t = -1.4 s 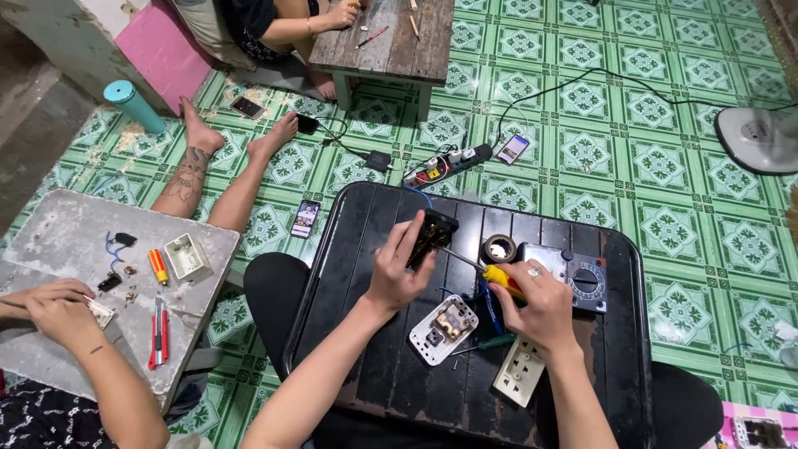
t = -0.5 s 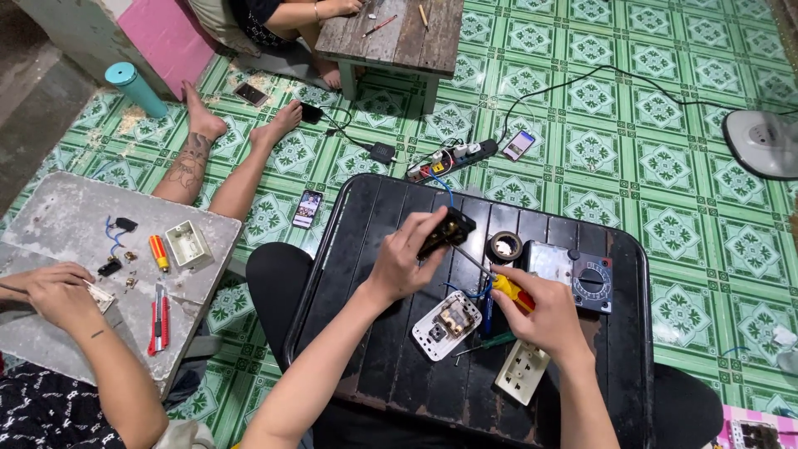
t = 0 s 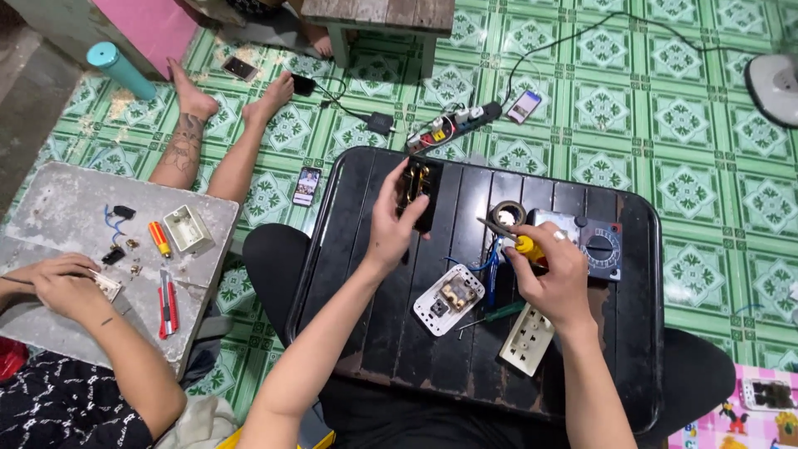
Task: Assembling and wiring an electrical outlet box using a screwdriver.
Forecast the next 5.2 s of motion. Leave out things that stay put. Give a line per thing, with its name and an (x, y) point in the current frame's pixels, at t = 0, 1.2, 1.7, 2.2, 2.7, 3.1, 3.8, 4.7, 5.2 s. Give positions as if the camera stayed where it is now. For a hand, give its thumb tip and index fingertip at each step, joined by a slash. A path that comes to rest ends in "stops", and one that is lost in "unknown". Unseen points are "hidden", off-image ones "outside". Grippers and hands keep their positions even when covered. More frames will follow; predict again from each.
black socket module with brass contacts: (418, 192) (434, 201) (468, 227) (472, 237) (472, 269) (473, 274) (474, 274) (469, 264) (467, 257)
large yellow and red screwdriver: (524, 244) (535, 296) (602, 281) (591, 309) (583, 319) (567, 319) (531, 292) (539, 265) (512, 272)
short blue wire: hidden (522, 239) (576, 274) (559, 274) (557, 295) (540, 300) (496, 284) (488, 283) (491, 304)
left hand: (424, 197)/(408, 159) (425, 207)/(426, 169) (463, 250)/(462, 208) (461, 247)/(458, 210) (467, 256)/(470, 228) (471, 258)/(476, 234) (469, 257)/(474, 234) (464, 240)/(473, 217) (460, 232)/(471, 208)
right hand: (508, 247)/(512, 230) (517, 258)/(514, 255) (549, 256)/(559, 263) (546, 264)/(555, 266) (534, 270)/(545, 279) (523, 268)/(530, 279) (492, 270)/(497, 273) (491, 277)/(503, 258) (489, 282)/(485, 278)

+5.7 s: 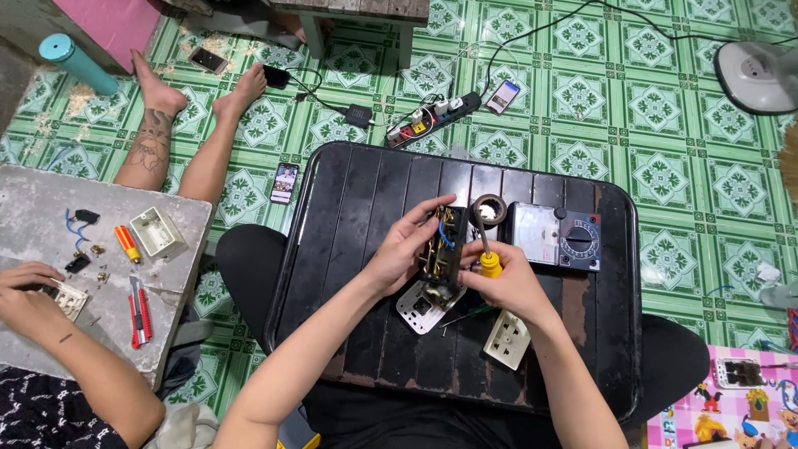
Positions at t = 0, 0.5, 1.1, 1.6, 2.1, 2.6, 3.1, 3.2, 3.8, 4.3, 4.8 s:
black socket module with brass contacts: (444, 246) (443, 245) (445, 247) (449, 255) (446, 252) (439, 248) (440, 248) (438, 247) (428, 234) (426, 227) (422, 225)
large yellow and red screwdriver: (490, 262) (495, 266) (486, 265) (498, 262) (480, 274) (477, 287) (476, 287) (477, 286) (548, 230) (583, 222) (627, 263)
short blue wire: (443, 233) (443, 234) (447, 241) (451, 256) (458, 307) (458, 316) (444, 314) (431, 313) (429, 301) (434, 291) (442, 282)
left hand: (438, 220)/(452, 195) (439, 235)/(451, 198) (448, 250)/(453, 199) (449, 269)/(462, 209) (451, 262)/(459, 205) (444, 254)/(450, 199) (442, 254)/(453, 200) (442, 254)/(453, 202) (428, 235)/(435, 186) stops
right hand: (459, 277)/(461, 259) (464, 268)/(463, 262) (465, 270)/(459, 260) (472, 252)/(470, 254) (467, 275)/(456, 268) (456, 275)/(458, 285) (454, 274)/(454, 281) (456, 274)/(455, 281) (539, 243)/(548, 216) (565, 226)/(547, 224) (616, 267)/(592, 262)

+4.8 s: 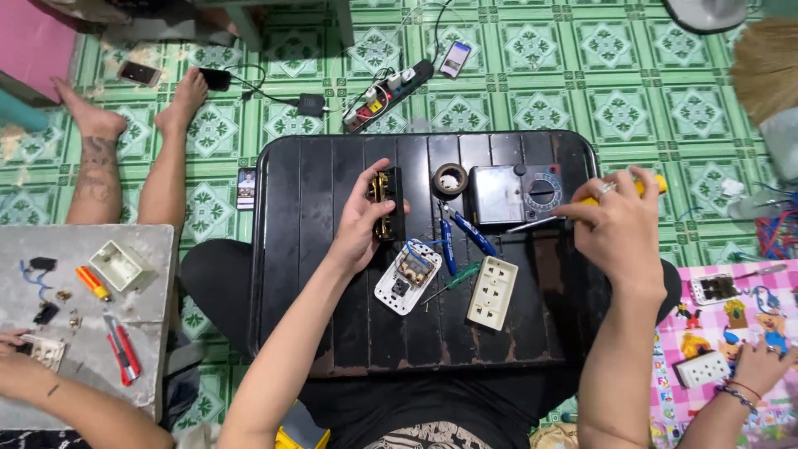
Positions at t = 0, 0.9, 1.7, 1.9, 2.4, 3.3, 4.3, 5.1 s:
black socket module with brass contacts: (387, 203) (396, 213) (402, 216) (403, 216) (408, 210) (408, 213) (400, 207) (401, 201)
large yellow and red screwdriver: (591, 205) (577, 230) (536, 196) (505, 199) (502, 208) (496, 211) (491, 206) (491, 218)
short blue wire: (415, 256) (423, 266) (427, 269) (427, 269) (438, 249) (434, 253) (429, 228) (433, 230)
left hand: (393, 209)/(387, 161) (403, 213)/(398, 170) (409, 224)/(405, 172) (410, 224)/(406, 172) (417, 222)/(409, 173) (419, 221)/(412, 175) (411, 213)/(403, 170) (412, 214)/(409, 170)
right hand: (582, 211)/(558, 210) (565, 239)/(545, 232) (528, 205)/(506, 195) (492, 194)/(474, 191) (483, 198)/(472, 203) (481, 197)/(467, 203) (487, 203)/(463, 201) (462, 209)/(464, 207)

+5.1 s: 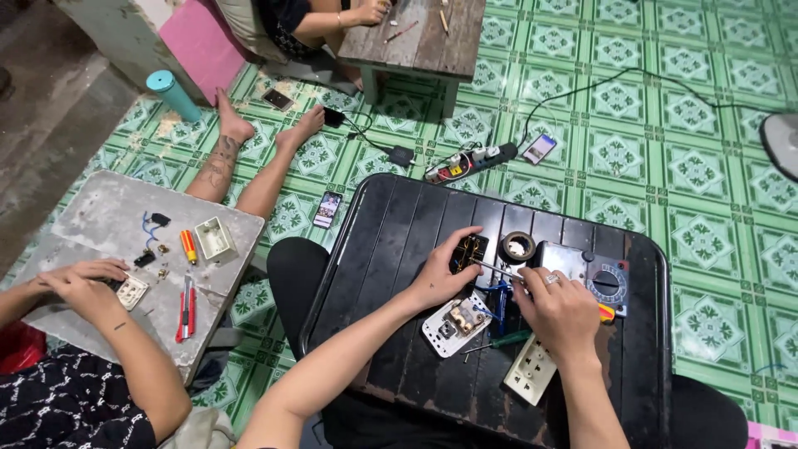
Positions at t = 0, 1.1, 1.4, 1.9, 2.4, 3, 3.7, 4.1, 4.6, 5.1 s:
black socket module with brass contacts: (468, 253) (471, 257) (473, 260) (477, 264) (480, 268) (482, 273) (487, 277) (489, 288) (484, 289) (456, 259)
large yellow and red screwdriver: (549, 291) (549, 291) (550, 293) (550, 298) (553, 295) (558, 305) (564, 311) (559, 318) (551, 321) (540, 290)
left hand: (474, 268)/(482, 228) (478, 272)/(485, 233) (481, 274)/(487, 234) (484, 277)/(491, 236) (489, 279)/(495, 241) (492, 284)/(502, 246) (489, 289)/(505, 255) (494, 299)/(511, 256) (503, 311)/(486, 287) (483, 278)/(465, 261)
right hand: (522, 275)/(525, 273) (519, 279)/(520, 283) (519, 276)/(521, 278) (521, 280)/(520, 280) (524, 281)/(522, 280) (519, 284)/(519, 281) (525, 290)/(518, 286) (518, 298)/(518, 303) (505, 311)/(515, 302) (539, 297)/(548, 270)

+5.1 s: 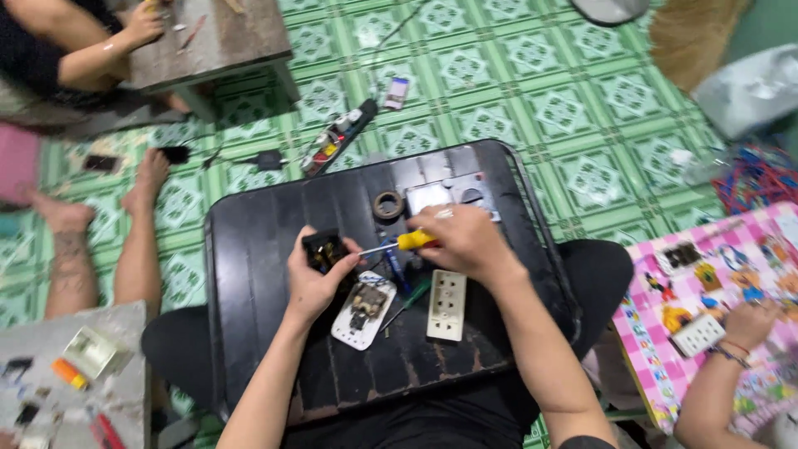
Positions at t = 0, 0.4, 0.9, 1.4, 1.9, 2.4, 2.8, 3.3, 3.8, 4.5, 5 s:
black socket module with brass contacts: (324, 251) (322, 249) (323, 246) (323, 247) (326, 248) (319, 247) (317, 247) (317, 247) (316, 249) (327, 248) (197, 334)
large yellow and red screwdriver: (414, 239) (413, 233) (414, 226) (416, 230) (419, 230) (418, 233) (416, 231) (418, 236) (416, 237) (417, 239) (290, 284)
left hand: (358, 255)/(335, 247) (358, 252)/(330, 244) (360, 252)/(333, 245) (361, 254)/(333, 245) (361, 253)/(333, 245) (356, 253)/(328, 245) (355, 255)/(326, 246) (354, 255)/(326, 245) (353, 257)/(325, 247) (363, 259)/(332, 246) (239, 329)/(191, 331)
right hand: (419, 246)/(410, 219) (432, 238)/(441, 212) (446, 216)/(451, 185) (445, 206)/(440, 191) (448, 208)/(441, 191) (446, 225)/(440, 224) (444, 233)/(440, 218) (447, 254)/(442, 224) (445, 237)/(440, 232) (436, 259)/(433, 229) (306, 282)/(296, 269)

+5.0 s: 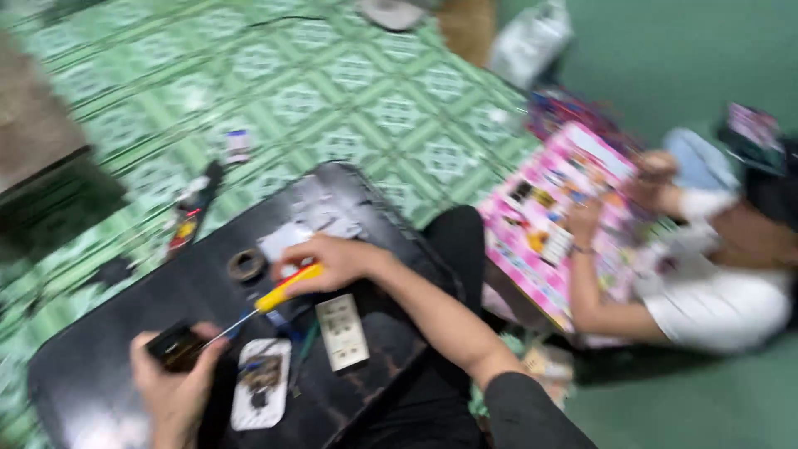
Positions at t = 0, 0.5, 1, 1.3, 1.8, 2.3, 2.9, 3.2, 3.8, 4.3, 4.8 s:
black socket module with brass contacts: (177, 348) (115, 385) (308, 264) (315, 276) (322, 282) (304, 268) (297, 268) (281, 263) (250, 278) (318, 287) (339, 285)
large yellow and red screwdriver: (274, 297) (223, 326) (385, 269) (399, 277) (408, 282) (415, 254) (413, 282) (402, 287) (385, 286) (390, 308) (410, 298)
short blue wire: hidden (191, 404) hidden hidden hidden (340, 277) (339, 278) (338, 273) (341, 294) (344, 311) (350, 304)
left hand: (220, 343)/(171, 345) (147, 369)/(104, 371) (346, 279)/(314, 254) (355, 285)/(323, 271) (357, 296)/(324, 283) (337, 271)/(305, 253) (266, 261)/(296, 244) (252, 249)/(271, 239) (221, 258)/(235, 234) (300, 260)/(330, 238) (315, 254)/(356, 267)
right hand: (290, 295)/(281, 282) (240, 325)/(231, 312) (402, 286)/(400, 256) (405, 287)/(404, 275) (417, 289)/(411, 275) (419, 274)/(415, 247) (414, 295)/(384, 252) (400, 301)/(383, 264) (387, 293)/(381, 274) (379, 319)/(369, 314) (364, 334)/(366, 331)

